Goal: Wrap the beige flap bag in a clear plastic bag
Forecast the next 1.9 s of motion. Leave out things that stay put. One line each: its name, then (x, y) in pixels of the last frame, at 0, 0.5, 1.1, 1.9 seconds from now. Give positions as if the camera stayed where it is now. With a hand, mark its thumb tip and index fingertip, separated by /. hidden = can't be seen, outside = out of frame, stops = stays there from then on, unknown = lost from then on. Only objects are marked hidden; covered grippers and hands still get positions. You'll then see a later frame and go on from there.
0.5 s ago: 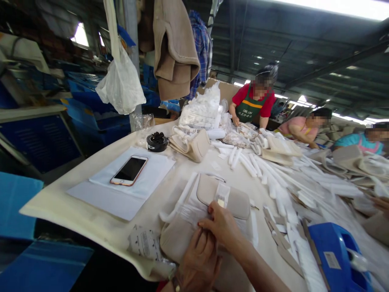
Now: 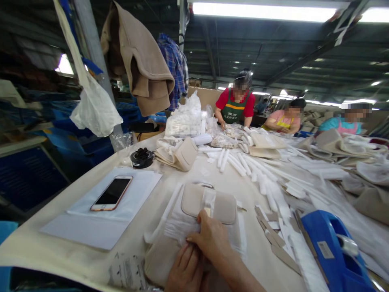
beige flap bag with plastic wrap: (198, 227) (200, 224) (205, 226) (207, 221)
left hand: (203, 270)/(206, 253) (202, 268)/(203, 255) (169, 234)/(154, 215) (187, 204)/(181, 211)
right hand: (193, 237)/(198, 223) (207, 239)/(198, 226) (240, 206)/(238, 202) unknown

